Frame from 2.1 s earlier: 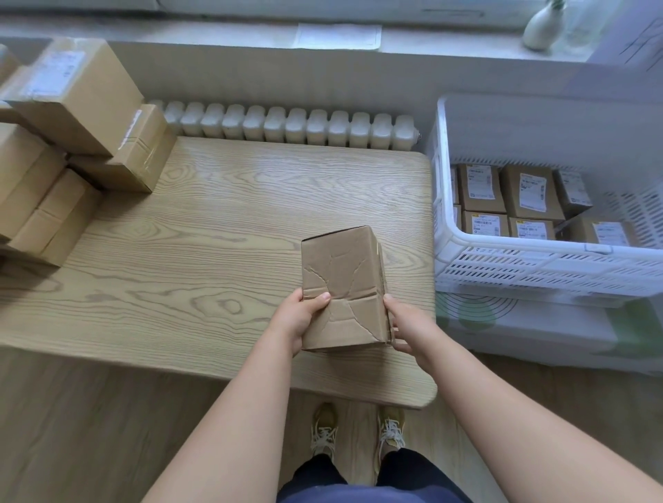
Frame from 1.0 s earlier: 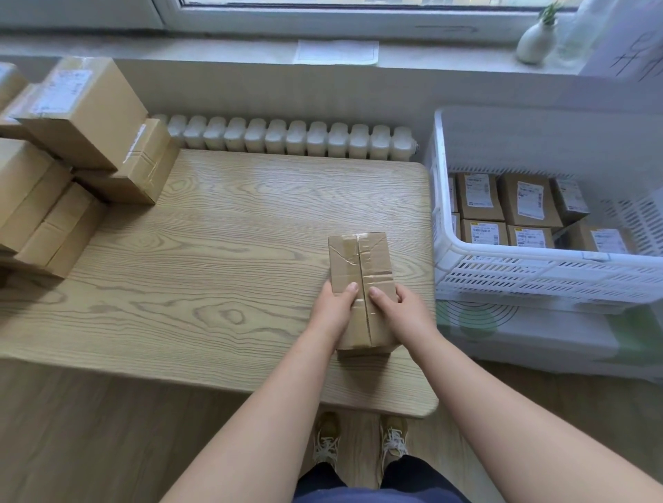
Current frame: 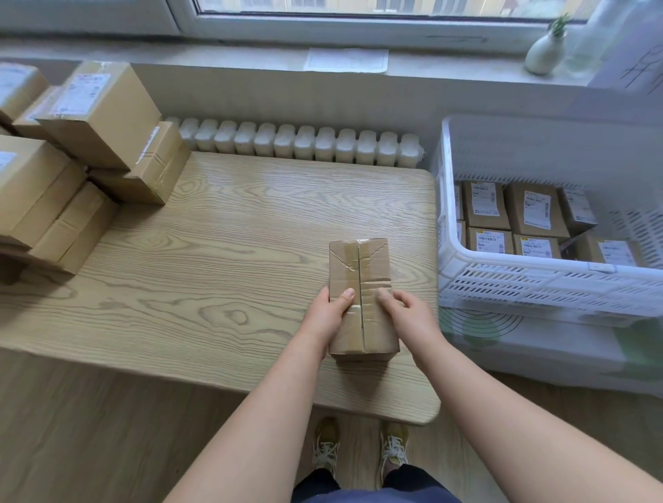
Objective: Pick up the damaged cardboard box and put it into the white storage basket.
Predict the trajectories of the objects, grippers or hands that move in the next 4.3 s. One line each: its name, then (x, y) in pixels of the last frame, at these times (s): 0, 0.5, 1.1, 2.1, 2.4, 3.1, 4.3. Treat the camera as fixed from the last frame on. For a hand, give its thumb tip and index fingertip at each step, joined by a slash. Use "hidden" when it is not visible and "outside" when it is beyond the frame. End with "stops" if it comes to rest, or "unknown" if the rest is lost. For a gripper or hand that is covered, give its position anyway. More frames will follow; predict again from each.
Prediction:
dented brown cardboard box: (363, 298) (349, 305) (361, 298) (367, 283) (373, 261) (373, 276) (372, 279)
left hand: (352, 295)/(351, 290) (310, 308)/(310, 304) (348, 310)/(344, 302) (358, 307)/(325, 276) (350, 292)/(334, 253) (325, 244)/(333, 260) (326, 246)/(353, 264)
right hand: (377, 287)/(376, 296) (376, 306)/(377, 317) (379, 315)/(380, 310) (391, 295)/(390, 275) (395, 278)/(397, 264) (423, 258)/(423, 255) (406, 237)/(395, 260)

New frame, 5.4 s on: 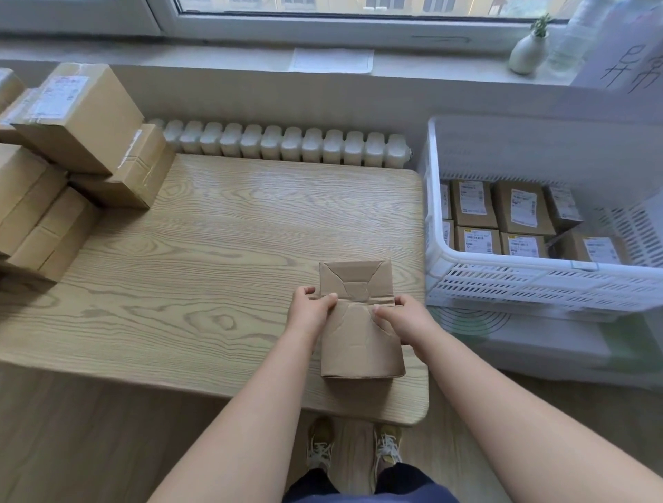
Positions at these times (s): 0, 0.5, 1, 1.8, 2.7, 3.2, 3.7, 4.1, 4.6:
dented brown cardboard box: (359, 318) (359, 319) (353, 289) (358, 286) (357, 285) (356, 278) (350, 294) (352, 290) (346, 292)
left hand: (336, 297)/(316, 291) (336, 296)/(328, 290) (308, 227)/(314, 248) (356, 261)/(325, 255) (350, 253)/(333, 267) (327, 243)/(333, 259) (334, 319)/(313, 303) (329, 298)/(299, 285) (324, 270)/(284, 243)
right hand: (372, 308)/(379, 305) (372, 305)/(372, 300) (372, 281)/(370, 274) (389, 247)/(382, 263) (368, 261)/(372, 263) (380, 289)/(384, 266) (392, 337)/(380, 309) (372, 312)/(392, 309) (376, 306)/(388, 278)

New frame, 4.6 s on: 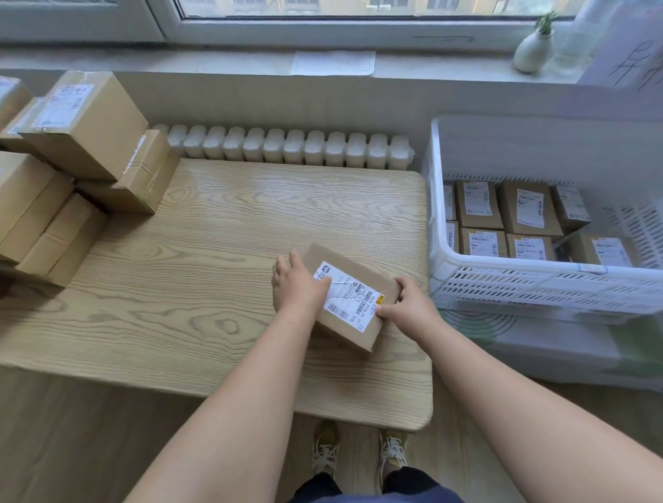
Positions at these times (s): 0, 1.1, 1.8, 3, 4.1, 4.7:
dented brown cardboard box: (348, 297) (363, 313) (369, 318) outside (595, 190) (533, 191)
left hand: (326, 275)/(286, 248) (344, 314)/(326, 325) (347, 311)/(345, 323) outside (597, 188)/(578, 200) (530, 193)/(511, 199)
right hand: (378, 310)/(391, 282) (379, 323)/(386, 314) (374, 314)/(379, 323) outside (625, 197)/(608, 207) (558, 201)/(547, 206)

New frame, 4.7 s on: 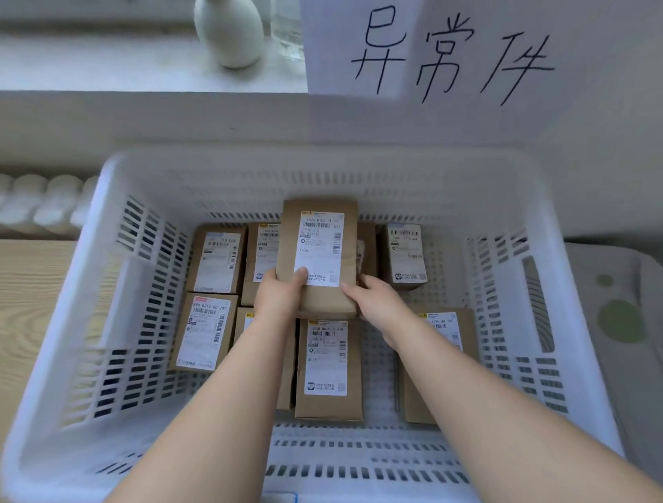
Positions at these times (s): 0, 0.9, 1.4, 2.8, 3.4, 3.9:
small box with white top: (404, 254) (405, 253) (423, 250) (381, 358) (381, 358) (384, 365)
left hand: (302, 266)/(290, 268) (390, 254)/(380, 250) (400, 254)/(401, 253) (359, 361)/(356, 363) (362, 356)/(354, 355) (317, 295)/(314, 302)
right hand: (341, 279)/(345, 275) (431, 253)/(422, 260) (428, 246)/(425, 256) (393, 360)/(396, 363) (404, 358)/(402, 361) (388, 302)/(389, 307)

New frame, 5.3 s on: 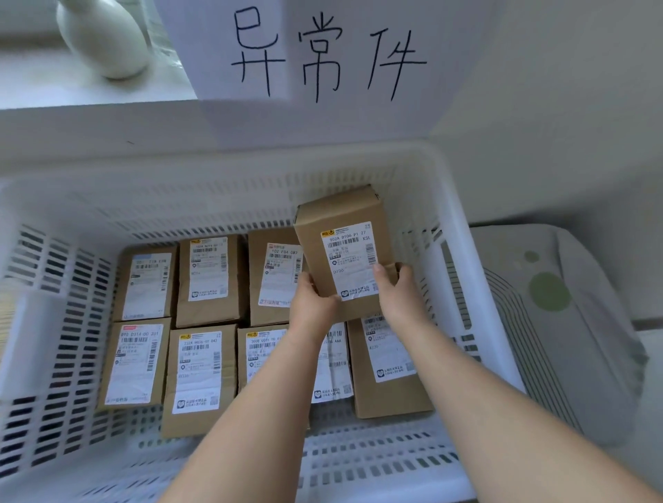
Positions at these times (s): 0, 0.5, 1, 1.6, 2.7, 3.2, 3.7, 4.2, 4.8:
dented brown cardboard box: (347, 254) (363, 256) (359, 262) (361, 262) (357, 256) (357, 259) (361, 257) (366, 259) (358, 260)
left hand: (338, 296)/(325, 275) (340, 280)/(330, 272) (338, 278)/(325, 277) (332, 261)/(323, 277) (328, 252)/(316, 276) (331, 254)/(323, 280) (336, 266)/(335, 284) (342, 279)/(329, 278) (330, 288)/(327, 287)
right hand: (379, 261)/(385, 268) (388, 274)/(387, 282) (387, 267)/(389, 275) (390, 267)/(392, 274) (385, 260)/(381, 276) (386, 262)/(380, 279) (399, 264)/(388, 275) (367, 274)/(394, 266) (359, 287)/(398, 262)

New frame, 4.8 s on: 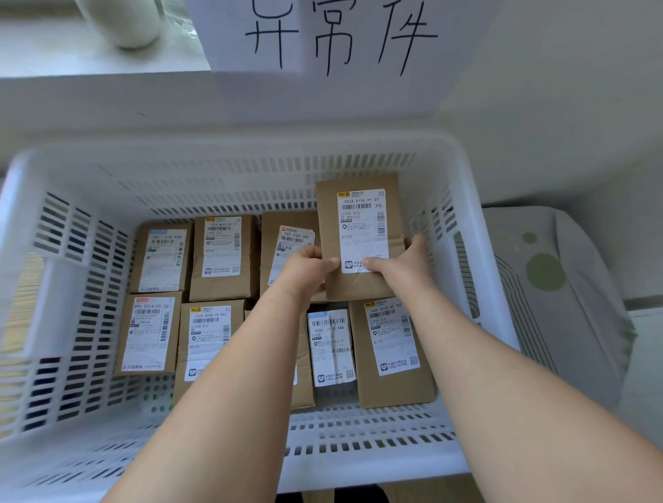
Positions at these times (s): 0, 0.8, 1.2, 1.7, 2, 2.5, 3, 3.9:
dented brown cardboard box: (363, 236) (335, 236) (290, 244) stops
left hand: (336, 263)/(333, 261) (305, 260)/(297, 253) (255, 277)/(263, 248) (255, 267)/(240, 245) (250, 268)/(223, 243) (256, 379)/(234, 333) (265, 491)/(251, 451) (266, 470)/(244, 410)
right hand: (364, 261)/(402, 239) (345, 263)/(367, 249) (309, 272)/(312, 256) (306, 263)/(326, 244) (306, 262)/(333, 241) (318, 348)/(335, 311) (360, 488)/(352, 440) (371, 460)/(372, 405)

